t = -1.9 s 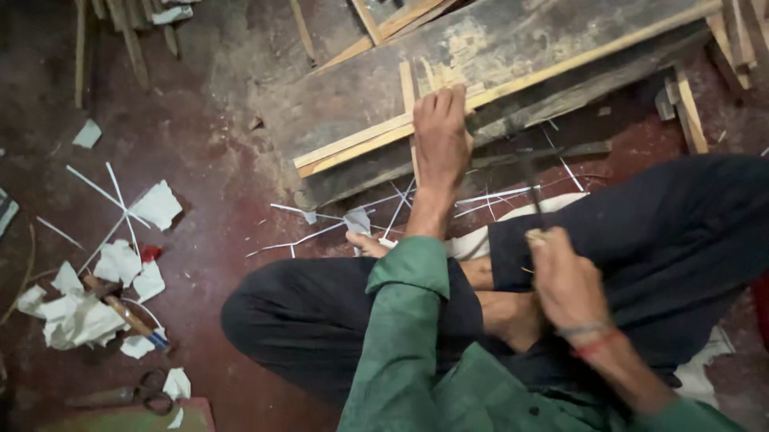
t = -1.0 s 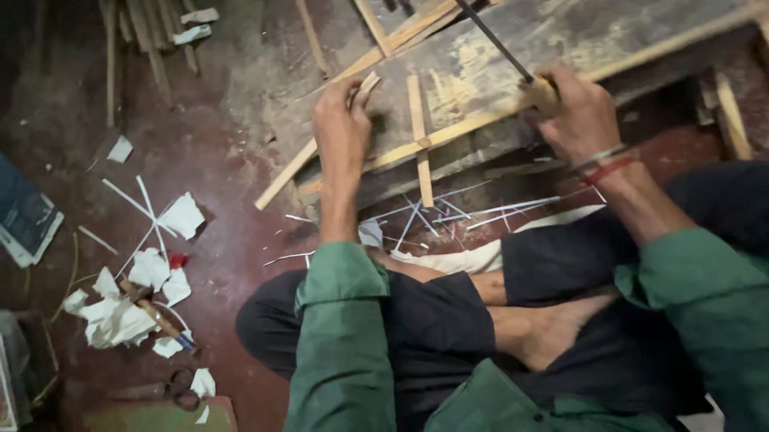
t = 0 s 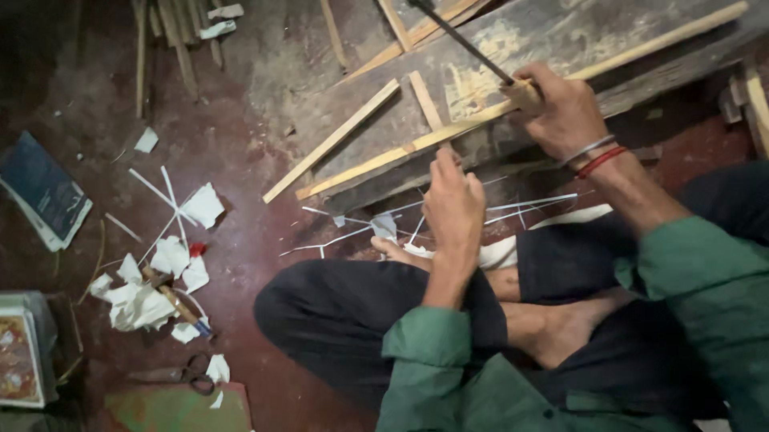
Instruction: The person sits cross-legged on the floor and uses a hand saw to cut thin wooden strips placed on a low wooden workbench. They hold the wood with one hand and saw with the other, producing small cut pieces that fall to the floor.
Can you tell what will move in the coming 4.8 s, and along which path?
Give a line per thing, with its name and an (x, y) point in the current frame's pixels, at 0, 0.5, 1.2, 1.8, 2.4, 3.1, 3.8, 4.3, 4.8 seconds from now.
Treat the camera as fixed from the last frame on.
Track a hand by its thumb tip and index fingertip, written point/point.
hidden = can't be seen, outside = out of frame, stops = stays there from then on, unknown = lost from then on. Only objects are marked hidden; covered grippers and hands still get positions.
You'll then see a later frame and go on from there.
hand saw with wooden handle: (487, 62) (499, 61) (492, 112) (483, 113) (487, 113) (489, 119) (498, 132) (491, 126) (496, 138)
long yellowish wooden strip: (526, 100) (528, 99) (509, 103) (509, 104) (505, 101) (488, 96) (509, 106) (495, 93) (512, 107)
short flat wooden slat: (435, 122) (429, 113) (403, 112) stops
left hand: (471, 175)/(453, 159) (460, 146)/(428, 125) (456, 135)/(456, 120) (464, 133)/(460, 121) (460, 141)/(466, 108) (458, 137)/(459, 99) (463, 132)/(467, 103) (463, 131)/(468, 98) (469, 135)/(466, 112)
right hand: (507, 115)/(518, 77) (510, 117)/(524, 79) (497, 157)/(506, 144) (490, 156)/(504, 151) (495, 162)/(506, 160) (494, 168)/(507, 170) (500, 165)/(512, 169) (501, 174)/(512, 174) (516, 198)/(517, 190)

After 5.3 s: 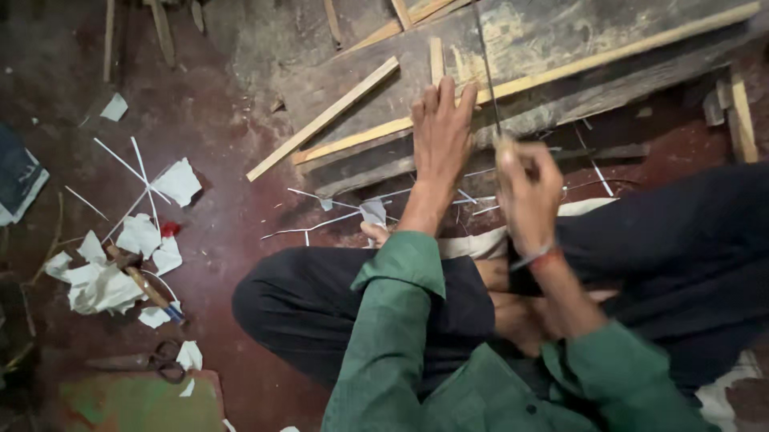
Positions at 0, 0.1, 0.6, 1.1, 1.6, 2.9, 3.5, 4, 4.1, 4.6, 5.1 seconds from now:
hand saw with wooden handle: (495, 110) (488, 73) (500, 123) (493, 80) (494, 92) (482, 83) (487, 85) (498, 125) (491, 81) (500, 126) (483, 75)
long yellowish wooden strip: (523, 84) (513, 81) (529, 94) (517, 83) (512, 89) (506, 91) (508, 92) (522, 90) (511, 83) (525, 85) (504, 73)
left hand: (458, 115)/(469, 85) (463, 116)/(471, 85) (460, 117)/(471, 77) (463, 131)/(474, 91) (459, 118)/(469, 86) (448, 122)/(462, 89) (456, 124)/(468, 96) (455, 106)/(469, 76) (461, 125)/(471, 86) (454, 102)/(468, 69) (461, 121)/(469, 86)
right hand: (504, 143)/(507, 143) (506, 137)/(508, 139) (514, 139)/(515, 134) (512, 136)/(511, 137) (506, 129)/(510, 133) (501, 123)/(505, 128) (506, 127)/(509, 132) (508, 151)/(512, 156) (510, 129)/(513, 137) (512, 155)/(517, 161) (502, 113)/(504, 119)

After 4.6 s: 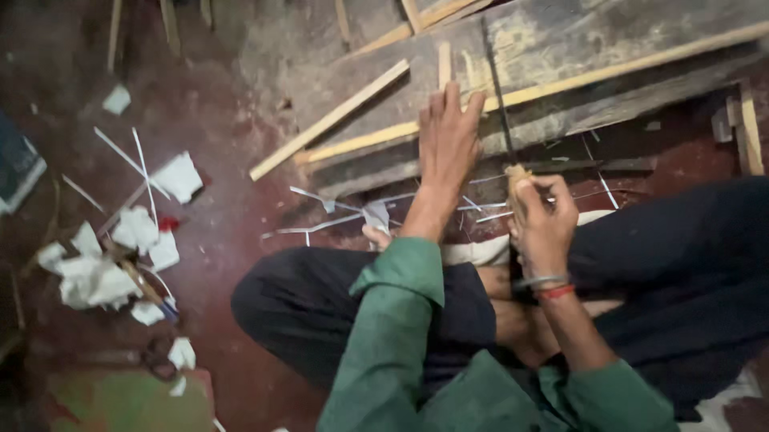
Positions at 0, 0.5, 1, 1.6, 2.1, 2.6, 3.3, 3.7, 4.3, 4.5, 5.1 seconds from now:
hand saw with wooden handle: (506, 132) (490, 81) (500, 101) (503, 120) (503, 129) (493, 85) (504, 115) (507, 128) (504, 138) (504, 125) (493, 89)
long yellowish wooden strip: (531, 92) (510, 80) (522, 100) (523, 100) (526, 97) (515, 88) (527, 88) (530, 103) (524, 94) (513, 83) (520, 88)
left hand: (460, 108)/(475, 76) (467, 127)/(476, 92) (471, 135)/(478, 92) (456, 125)/(474, 91) (466, 120)/(482, 82) (462, 130)/(476, 100) (478, 112)/(485, 85) (460, 126)/(482, 86) (469, 109)/(475, 79) (461, 115)/(471, 83) (468, 132)/(476, 99)
right hand: (518, 161)/(522, 167) (509, 119)/(510, 125) (514, 146)/(514, 150) (517, 152)/(518, 156) (516, 150)/(517, 148) (508, 134)/(510, 135) (519, 157)/(521, 162) (511, 143)/(512, 144) (502, 165)/(503, 166) (516, 184)/(518, 187) (510, 139)/(513, 145)

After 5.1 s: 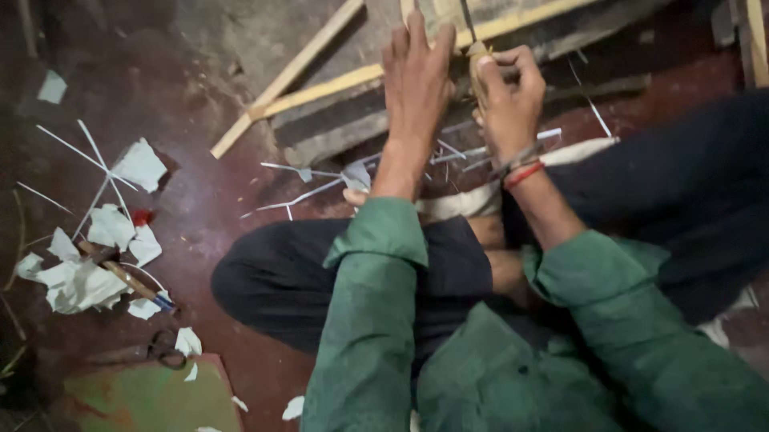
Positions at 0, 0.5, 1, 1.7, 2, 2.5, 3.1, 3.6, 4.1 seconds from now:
hand saw with wooden handle: (471, 30) (484, 61) (487, 84) (485, 49) (484, 65) (487, 68) (485, 51) (485, 70) (475, 68)
long yellowish wooden strip: (502, 25) (508, 41) (515, 46) (510, 35) (511, 45) (515, 44) (514, 37) (508, 24) (504, 36)
left hand: (450, 82)/(454, 44) (440, 77)/(453, 33) (458, 82)/(461, 26) (439, 72)/(457, 25) (449, 64)/(456, 29) (450, 92)/(461, 36) (449, 83)/(463, 32) (437, 64)/(448, 28) (442, 72)/(444, 41)
right hand: (494, 86)/(498, 92) (489, 90)/(493, 100) (496, 102)/(502, 106) (493, 93)/(494, 104) (496, 104)/(497, 111) (496, 95)/(498, 99) (495, 90)/(497, 95) (503, 106)/(505, 110) (502, 116)/(503, 116)

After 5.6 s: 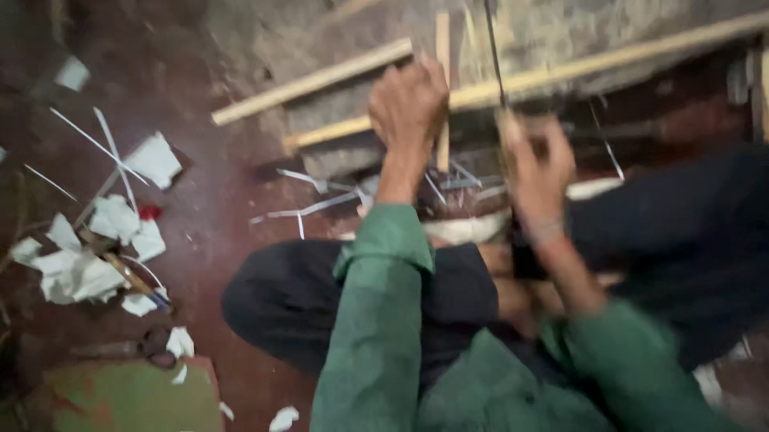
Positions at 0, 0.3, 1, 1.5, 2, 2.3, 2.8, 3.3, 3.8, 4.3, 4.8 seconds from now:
hand saw with wooden handle: (500, 84) (499, 78) (508, 119) (499, 86) (520, 132) (515, 118) (549, 146) (550, 152) (548, 158) (636, 158) (653, 23)
long yellowish wooden strip: (526, 82) (524, 76) (521, 99) (510, 91) (522, 86) (678, 67) (678, 67) (678, 67) (678, 67) (678, 67) outside
short yellowish wooden strip: hidden hidden hidden hidden hidden (386, 119) (388, 123) (378, 127) (331, 101) hidden hidden
left hand: (430, 64)/(428, 92) (433, 67)/(428, 90) (439, 68)/(431, 84) (434, 77)/(428, 93) (434, 49)/(432, 67) (428, 53)/(422, 71) (426, 60)/(420, 81) (379, 135)/(384, 116) (325, 87)/(338, 90) unknown
right hand: (517, 139)/(519, 142) (516, 134)/(522, 145) (522, 138)/(524, 145) (522, 136)/(522, 146) (525, 146)/(527, 149) (544, 156)/(543, 159) (572, 192)/(566, 185) (575, 200)/(569, 191) (566, 205)/(562, 193) (600, 177)/(639, 153) (630, 81)/(672, 42)

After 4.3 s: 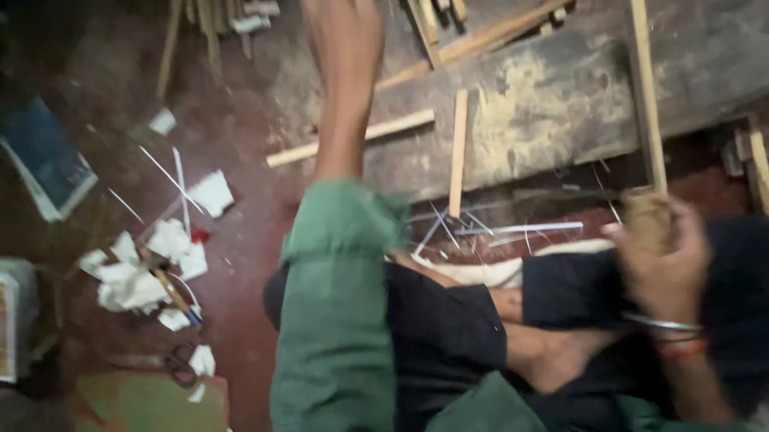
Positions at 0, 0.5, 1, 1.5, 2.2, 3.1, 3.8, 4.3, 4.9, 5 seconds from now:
hand saw with wooden handle: (646, 204) (652, 85) (551, 98) (699, 92) (606, 83) (571, 81) (573, 80) (568, 89) (584, 72) (596, 77)
medium-length pale wooden strip: (354, 137) (351, 127) (314, 116) (476, 108) (517, 129) (478, 132) (476, 133) (476, 134) (467, 133) (469, 133)
long yellowish wooden strip: (646, 90) (600, 47) (483, 141) (508, 133) (516, 140) (489, 142) stops
right hand: (612, 222)/(649, 200) (637, 135)/(672, 101) (564, 126)/(567, 86) (660, 155)/(689, 134) (594, 119)/(627, 84) (574, 128)/(599, 99) (574, 127)/(597, 100) (570, 126)/(595, 97) (561, 108)/(577, 78) (579, 103)/(606, 73)

